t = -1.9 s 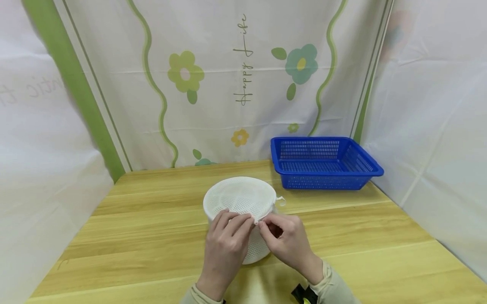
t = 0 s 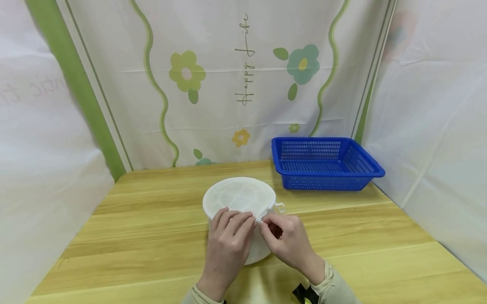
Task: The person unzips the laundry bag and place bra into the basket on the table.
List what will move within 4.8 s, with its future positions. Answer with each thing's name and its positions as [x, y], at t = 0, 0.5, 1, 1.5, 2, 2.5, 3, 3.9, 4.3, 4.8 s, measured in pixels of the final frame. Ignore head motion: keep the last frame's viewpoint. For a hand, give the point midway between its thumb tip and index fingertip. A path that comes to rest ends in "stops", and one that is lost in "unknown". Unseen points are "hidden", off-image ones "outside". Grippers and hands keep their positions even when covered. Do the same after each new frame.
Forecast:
left hand: [255, 224] [252, 223] [251, 216] [212, 201] [197, 195] [205, 195] [208, 198] [205, 197] [208, 196] [211, 205]
right hand: [262, 230] [270, 223] [271, 218] [250, 205] [228, 216] [220, 218] [219, 218] [221, 213] stops

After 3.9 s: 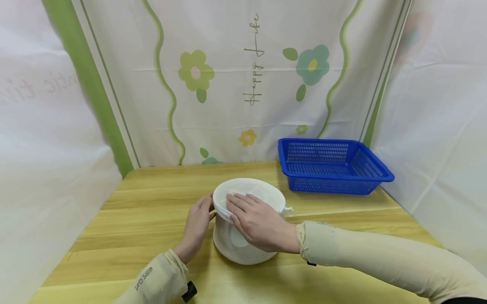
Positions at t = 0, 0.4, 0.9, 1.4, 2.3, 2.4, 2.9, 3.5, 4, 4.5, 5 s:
left hand: [212, 196] [214, 195] [218, 204] [219, 205] [217, 209] [216, 211] stops
right hand: [227, 212] [230, 210] [231, 212] [235, 214] [276, 194] [287, 194] [318, 178] [329, 177] [338, 184] [340, 220] [341, 223]

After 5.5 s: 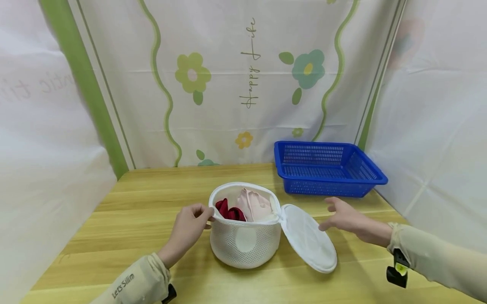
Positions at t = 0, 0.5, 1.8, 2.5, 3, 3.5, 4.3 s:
right hand: [325, 215] [306, 198] [257, 199] [239, 214] [232, 214] [229, 218] [229, 223]

